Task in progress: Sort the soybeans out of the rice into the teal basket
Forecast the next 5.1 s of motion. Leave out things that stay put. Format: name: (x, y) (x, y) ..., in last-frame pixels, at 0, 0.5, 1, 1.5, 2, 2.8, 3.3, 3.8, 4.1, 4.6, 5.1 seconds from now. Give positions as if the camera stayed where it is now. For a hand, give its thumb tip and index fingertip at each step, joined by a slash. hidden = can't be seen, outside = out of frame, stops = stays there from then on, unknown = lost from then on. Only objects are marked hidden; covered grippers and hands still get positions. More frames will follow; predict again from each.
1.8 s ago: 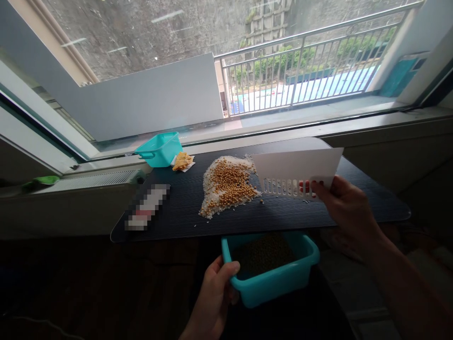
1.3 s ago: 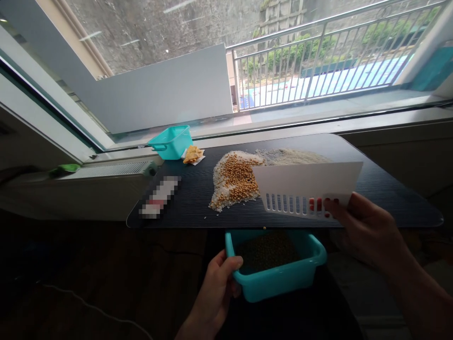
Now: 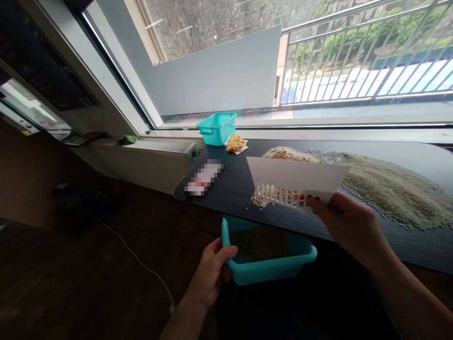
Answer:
white slotted plastic scraper: (296, 182) (292, 179) (285, 178) (280, 178) (279, 179) (289, 181) (287, 181) (285, 188) (296, 209) (288, 172) (283, 174)
teal basket with soybeans: (267, 251) (267, 251) (264, 250) (261, 249) (261, 248) (262, 248) (259, 247) (260, 249) (260, 248) (258, 247) (255, 245)
left hand: (240, 245)/(233, 249) (239, 244)/(232, 248) (238, 244)/(230, 246) (236, 243)/(229, 247) (236, 243)/(228, 247) (234, 243)/(227, 246) (233, 242)/(225, 247) (234, 242)/(225, 246) (234, 242)/(226, 247) (233, 241)/(225, 247) (231, 240)/(222, 245)
right hand: (305, 197)/(301, 194) (300, 194)/(297, 191) (296, 191)/(292, 189) (292, 191)/(289, 190) (291, 192)/(289, 192) (298, 196)/(296, 195) (295, 195)/(294, 196) (298, 202)/(294, 201) (308, 226)/(303, 218) (294, 185)/(294, 189) (290, 187)/(289, 188)

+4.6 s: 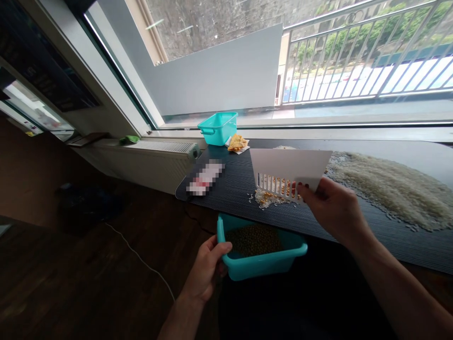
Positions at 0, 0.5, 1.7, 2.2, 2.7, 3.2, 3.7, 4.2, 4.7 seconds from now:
white slotted plastic scraper: (290, 172) (285, 173) (280, 183) (320, 219) (300, 189) (306, 190) (301, 191) stops
teal basket with soybeans: (260, 247) (257, 246) (256, 245) (273, 256) (287, 263) (286, 262) (280, 258) (275, 257) (270, 254)
left hand: (234, 241)/(226, 247) (232, 240)/(223, 245) (231, 240)/(223, 245) (243, 249)/(235, 252) (254, 252)/(247, 254) (254, 252)/(246, 255) (249, 249)/(241, 254) (244, 247)/(238, 250) (241, 247)/(233, 249)
right hand: (296, 185)/(296, 189) (292, 187)/(291, 188) (288, 197)/(286, 197) (335, 239)/(331, 228) (315, 206)/(309, 205) (314, 205)/(311, 203) (310, 206)/(307, 202) (307, 204)/(304, 201) (306, 204)/(304, 201)

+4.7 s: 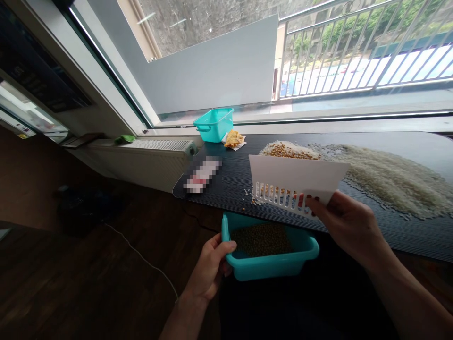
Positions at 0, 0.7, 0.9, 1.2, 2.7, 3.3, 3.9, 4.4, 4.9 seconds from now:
white slotted plastic scraper: (297, 183) (278, 187) (271, 186) (264, 192) (321, 185) (314, 187) (296, 183) (254, 193) (264, 173)
teal basket with soybeans: (268, 247) (263, 245) (260, 244) (254, 242) (285, 255) (282, 254) (285, 254) (276, 251) (276, 250)
left hand: (239, 242)/(232, 244) (234, 240)/(229, 244) (233, 238)/(225, 242) (227, 237)/(220, 241) (253, 246)/(246, 249) (252, 245)/(244, 247) (254, 245)/(245, 249) (247, 243)/(239, 248) (245, 243)/(238, 246)
right hand: (302, 198)/(300, 195) (287, 200)/(286, 199) (279, 198)/(277, 196) (275, 202)/(272, 200) (325, 201)/(320, 205) (318, 201)/(317, 204) (303, 200)/(298, 201) (263, 208)/(258, 209) (271, 188)/(270, 197)

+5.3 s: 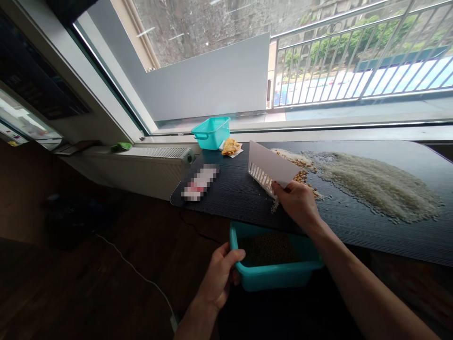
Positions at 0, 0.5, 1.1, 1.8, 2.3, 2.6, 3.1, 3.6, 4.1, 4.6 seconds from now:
white slotted plastic scraper: (271, 170) (305, 176) (305, 192) (319, 195) (311, 215) (320, 194) (315, 194) (301, 212) (303, 189) (301, 194)
teal basket with soybeans: (277, 257) (284, 258) (283, 259) (277, 256) (273, 255) (275, 256) (273, 254) stops
right hand: (273, 182)/(275, 194) (311, 195)/(309, 197) (317, 207)/(312, 206) (323, 213)/(322, 217) (321, 228)/(325, 232) (324, 214)/(324, 216) (319, 211)/(318, 214) (310, 224)/(313, 229) (313, 205)/(312, 208) (311, 208)/(309, 211)

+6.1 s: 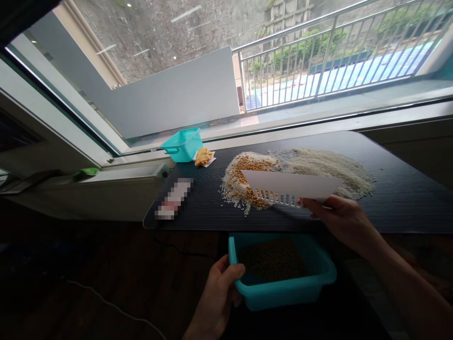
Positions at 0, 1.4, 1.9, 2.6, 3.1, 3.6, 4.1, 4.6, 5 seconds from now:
white slotted plastic scraper: (289, 188) (271, 192) (279, 187) (310, 180) (307, 180) (304, 183) stops
left hand: (247, 262)/(242, 266) (244, 261)/(239, 266) (248, 261)/(241, 266) (251, 259)/(243, 263) (248, 260)/(237, 261) (246, 256)/(234, 260) (246, 260)/(234, 266) (251, 260)/(240, 266) (250, 260)/(239, 267)
right hand: (302, 200)/(300, 202) (283, 199)/(281, 200) (290, 198)/(290, 197) (326, 185)/(324, 190) (322, 187)/(322, 194) stops

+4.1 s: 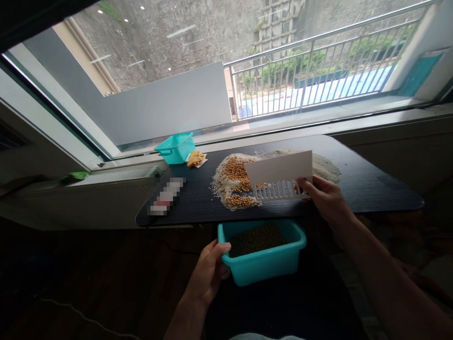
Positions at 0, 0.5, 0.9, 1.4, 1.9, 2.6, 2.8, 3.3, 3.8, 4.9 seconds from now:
white slotted plastic scraper: (280, 176) (280, 175) (279, 177) (278, 178) (275, 180) (279, 178) (284, 175) (279, 176) (277, 179) (298, 185)
right hand: (295, 178)/(296, 185) (296, 179)/(295, 185) (295, 179)/(295, 185) (295, 181)/(295, 187) (293, 185)/(292, 189) (295, 182)/(296, 187) (297, 179)/(298, 186) (293, 182)/(293, 186) (293, 184)/(293, 189) (306, 197)/(306, 205)

